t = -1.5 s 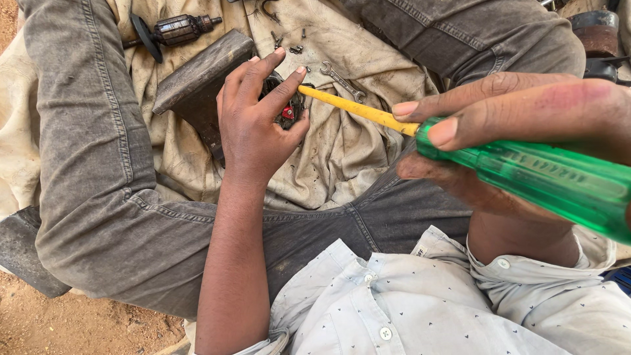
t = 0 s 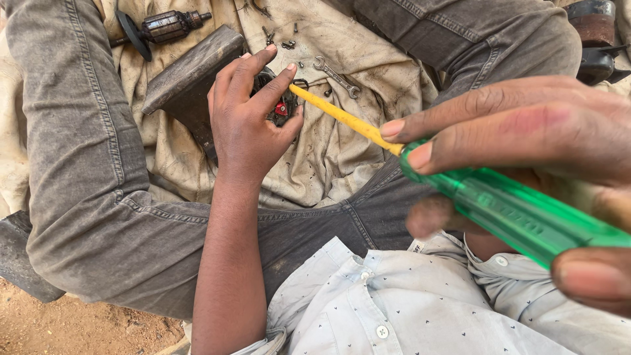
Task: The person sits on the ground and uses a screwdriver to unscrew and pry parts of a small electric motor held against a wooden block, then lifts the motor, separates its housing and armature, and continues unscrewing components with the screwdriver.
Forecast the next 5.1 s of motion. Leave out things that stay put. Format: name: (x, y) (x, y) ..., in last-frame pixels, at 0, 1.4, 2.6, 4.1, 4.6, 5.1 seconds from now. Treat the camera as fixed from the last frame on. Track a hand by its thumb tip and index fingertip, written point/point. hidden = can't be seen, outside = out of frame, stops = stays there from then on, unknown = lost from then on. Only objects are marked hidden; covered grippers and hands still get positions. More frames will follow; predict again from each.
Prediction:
green and yellow screwdriver: (412, 158) (402, 165) (411, 113) (402, 130) (410, 119) (421, 104)
left hand: (298, 108)/(294, 73) (304, 108)/(281, 81) (317, 102)/(302, 61) (329, 120)/(296, 63) (334, 106)/(288, 51) (336, 109)/(288, 49)
right hand: (490, 217)/(415, 152) (480, 302)/(505, 288) (549, 199)/(544, 175) (576, 264)/(543, 192) (582, 253)/(553, 156) (578, 225)/(555, 112)

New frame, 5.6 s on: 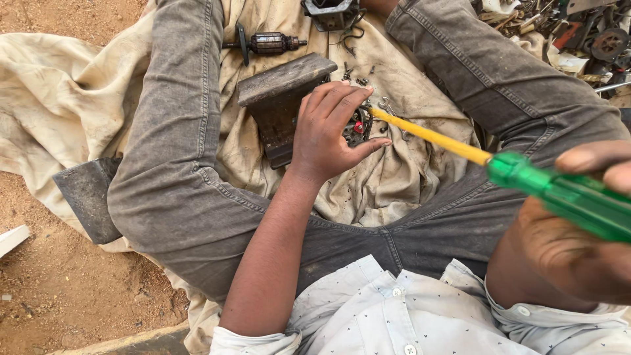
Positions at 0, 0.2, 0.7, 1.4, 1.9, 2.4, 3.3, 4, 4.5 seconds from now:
green and yellow screwdriver: (488, 161) (491, 161) (494, 147) (484, 151) (504, 149) (511, 139) (511, 154) (520, 145) (514, 145)
left hand: (393, 144)/(369, 90) (393, 142)/(371, 91) (393, 139)/(378, 97) (387, 135)/(376, 98) stops
right hand: outside/(594, 157) (604, 234)/(587, 182) (600, 233)/(579, 181) (581, 232)/(590, 162) (623, 210)/(595, 149) (625, 218)/(597, 152) outside/(603, 199) outside/(596, 184) outside/(596, 175)

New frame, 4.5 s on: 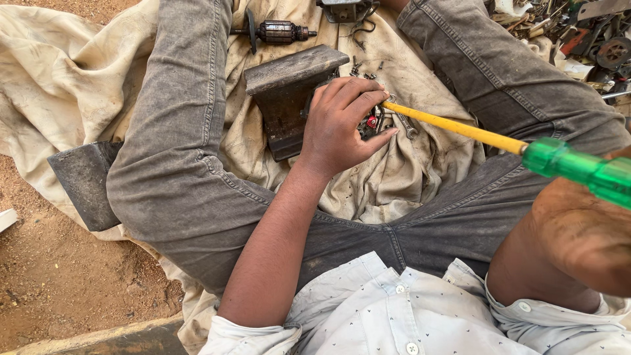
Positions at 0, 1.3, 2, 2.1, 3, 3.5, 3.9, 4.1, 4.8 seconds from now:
green and yellow screwdriver: (520, 148) (533, 160) (541, 152) (542, 141) (534, 130) (516, 146) (491, 99) (499, 93) (525, 97)
small black electric motor: (367, 118) (371, 121) (370, 121) (371, 121) (370, 121) (371, 124) (368, 123) (365, 122) (336, 124)
left hand: (398, 131)/(383, 98) (402, 132)/(391, 99) (400, 132)/(391, 97) (400, 132)/(391, 97) (400, 132)/(390, 97) (400, 135)/(392, 97) (396, 136)/(386, 96) (399, 149)/(386, 94) (360, 169)/(327, 114)
right hand: outside/(599, 181) outside/(614, 175) (618, 198)/(616, 169) (607, 192)/(609, 165) (497, 139)/(530, 120) (457, 133)/(482, 107) (453, 118)/(480, 80) (460, 108)/(487, 75) (483, 106)/(512, 86)

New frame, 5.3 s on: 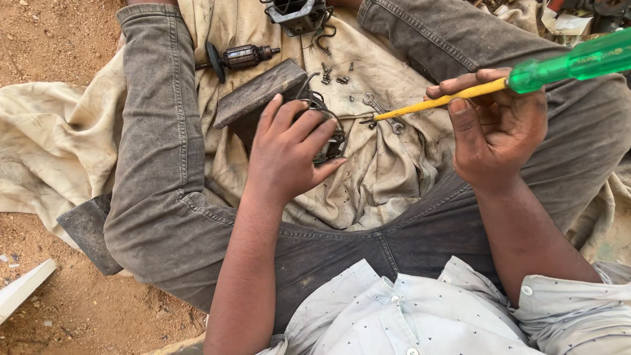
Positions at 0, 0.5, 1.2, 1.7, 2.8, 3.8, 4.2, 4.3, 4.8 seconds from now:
green and yellow screwdriver: (501, 85) (545, 127) (497, 170) (499, 172) (493, 180) (469, 188) (467, 177) (472, 176) (473, 169)
small black electric motor: (321, 136) (318, 136) (324, 139) (324, 138) (326, 138) (319, 122) (311, 117) stops
left hand: (344, 159)/(330, 122) (348, 163)/(310, 138) (350, 168)/(346, 121) (351, 167)/(345, 120) (352, 169)/(349, 123) (357, 137)/(346, 121) (356, 134)/(346, 121) (357, 134)/(347, 122) (373, 143)/(360, 100)
right hand: (458, 99)/(485, 73) (482, 131)/(516, 108) (439, 163)/(470, 141) (442, 165)/(472, 145) (440, 170)/(466, 148) (419, 180)/(435, 162) (557, 230)/(582, 187) (556, 255)/(575, 218) (484, 252)/(543, 262)

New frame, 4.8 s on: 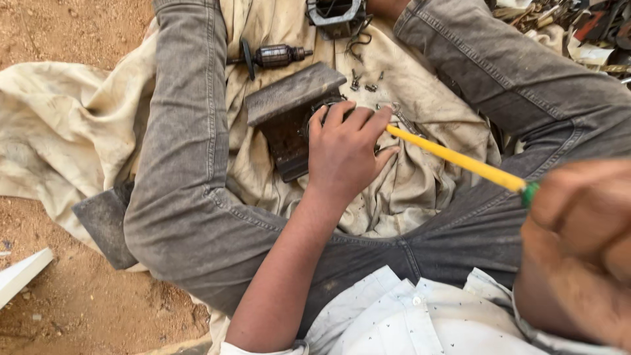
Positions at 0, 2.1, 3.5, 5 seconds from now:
green and yellow screwdriver: (515, 184) hidden hidden (516, 165)
small black electric motor: (340, 120) (352, 110) (362, 117) (351, 125)
left hand: (396, 151)/(388, 108) (392, 124)/(375, 89) (404, 128)/(385, 96) (396, 143)/(379, 112)

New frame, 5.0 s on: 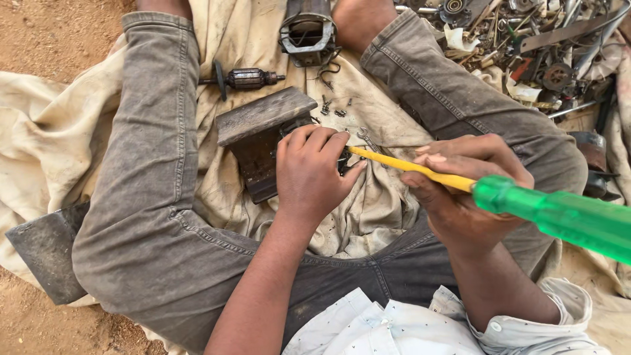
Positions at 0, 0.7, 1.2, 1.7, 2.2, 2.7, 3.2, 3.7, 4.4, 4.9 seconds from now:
green and yellow screwdriver: (466, 184) (484, 182) (475, 186) (507, 162) (492, 190) (483, 209) (496, 210) (486, 219) (481, 179) (469, 197)
left hand: (362, 166)/(346, 137) (358, 172)/(344, 135) (355, 176)/(340, 137) stops
right hand: (410, 170)/(440, 151) (424, 174)/(465, 142) (424, 181)/(468, 142) (454, 173)/(497, 136) (419, 188)/(446, 151) (411, 194)/(442, 177) (419, 192)/(455, 181) (415, 205)/(448, 189) (429, 186)/(458, 154) (417, 189)/(442, 157)

